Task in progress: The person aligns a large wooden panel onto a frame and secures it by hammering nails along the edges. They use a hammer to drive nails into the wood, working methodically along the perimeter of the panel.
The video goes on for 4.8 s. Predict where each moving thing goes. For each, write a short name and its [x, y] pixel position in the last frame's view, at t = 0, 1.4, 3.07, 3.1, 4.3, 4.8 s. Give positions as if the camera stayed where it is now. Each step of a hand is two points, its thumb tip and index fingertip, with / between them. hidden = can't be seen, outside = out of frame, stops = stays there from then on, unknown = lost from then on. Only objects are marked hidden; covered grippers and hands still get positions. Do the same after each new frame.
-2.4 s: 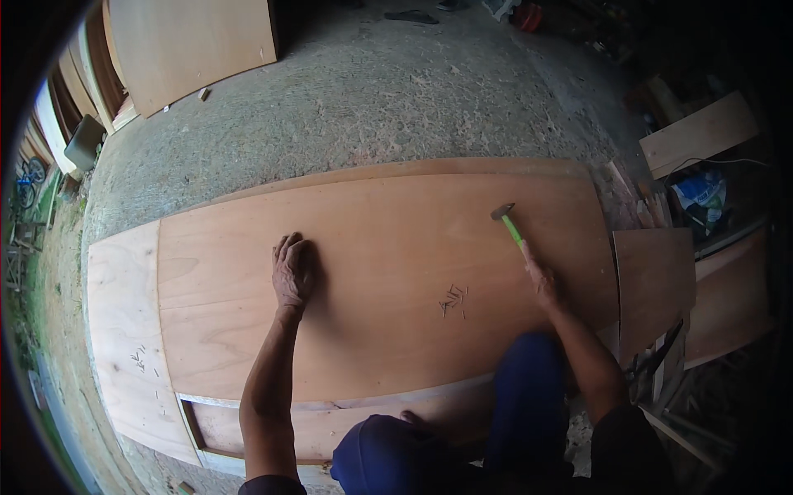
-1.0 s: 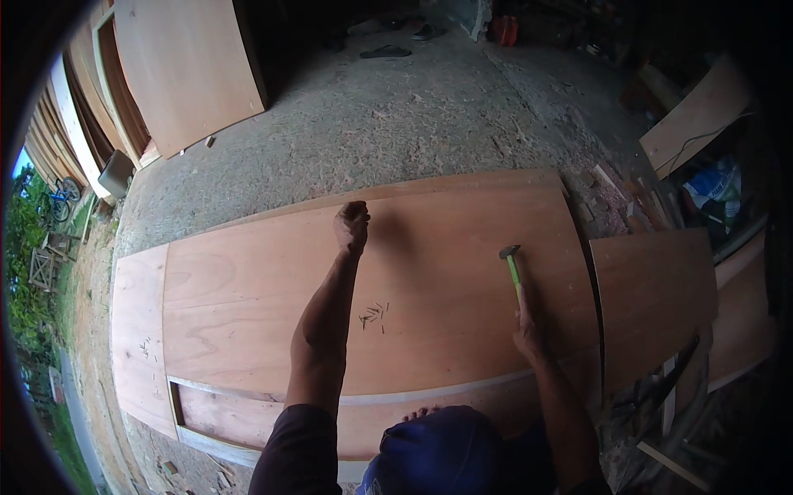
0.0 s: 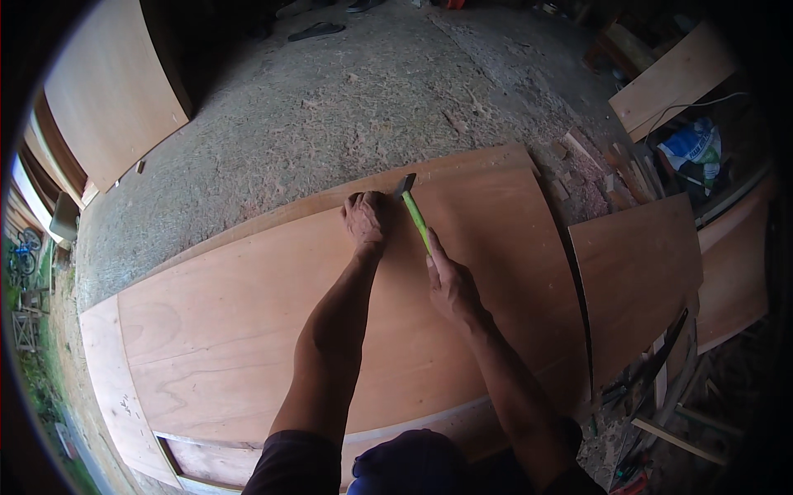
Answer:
hammer with green handle: [416, 215] [401, 209] [410, 224] [398, 220] [341, 201] [419, 259]
left hand: [384, 203]/[381, 198] [379, 201]/[375, 182] [337, 212]/[331, 208] [335, 212]/[329, 209] [334, 215]/[324, 207] [317, 288]/[322, 279]
right hand: [431, 263]/[436, 229] [423, 260]/[419, 216] [427, 275]/[429, 238] [416, 274]/[417, 235] [369, 265]/[360, 223] [435, 306]/[433, 273]

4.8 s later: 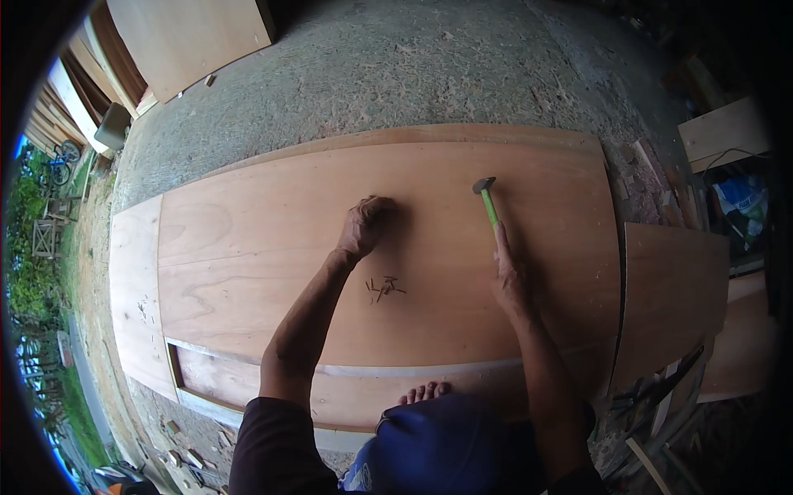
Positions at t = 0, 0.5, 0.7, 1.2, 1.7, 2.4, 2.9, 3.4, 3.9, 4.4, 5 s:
hammer with green handle: [491, 208] [490, 205] [491, 206] [483, 202] [394, 145] [391, 131] [378, 132] [405, 160] [540, 229] [536, 228] [531, 230]
small metal nail: hidden hidden [376, 237] [371, 149] [371, 149] [372, 148] [368, 149] hidden hidden hidden hidden
small metal nail: hidden hidden hidden hidden hidden hidden hidden hidden hidden [388, 268] [505, 149]
left hand: [385, 214]/[393, 207] [388, 281]/[388, 271] [380, 244]/[380, 232] [369, 152]/[367, 150] [377, 153]/[374, 150] [372, 157]/[365, 145] [373, 154]/[364, 144] [369, 156]/[366, 146] [362, 279]/[367, 276] [379, 266]/[387, 259] [505, 148]/[501, 144]
right hand: [496, 257]/[502, 224] [495, 254]/[501, 222] [496, 255]/[505, 222] [487, 248]/[495, 215] [412, 194]/[415, 158] [405, 192]/[407, 156] [406, 189]/[404, 150] [439, 215]/[429, 175] [542, 271]/[551, 245] [538, 272]/[548, 244] [533, 281]/[540, 253]

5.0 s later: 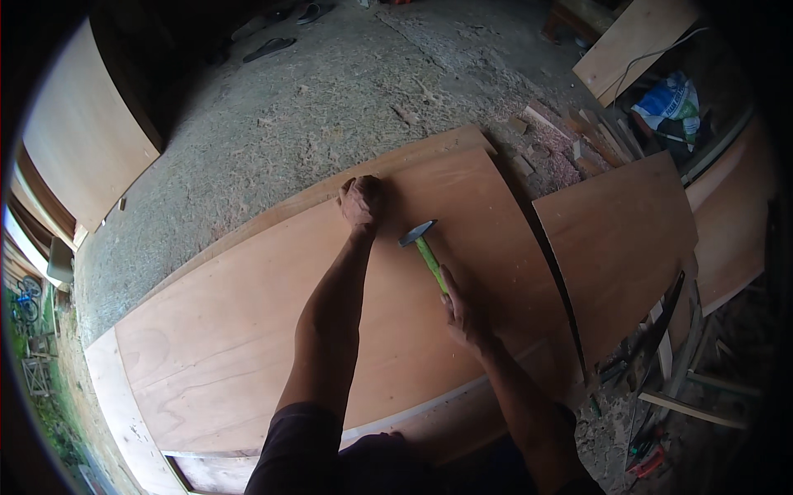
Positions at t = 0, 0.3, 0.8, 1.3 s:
hammer with green handle: [429, 256] [431, 249] [401, 179] [416, 154]
right hand: [450, 306]/[447, 274] [444, 296]/[447, 260] [423, 230]/[423, 188] [419, 225]/[427, 183]

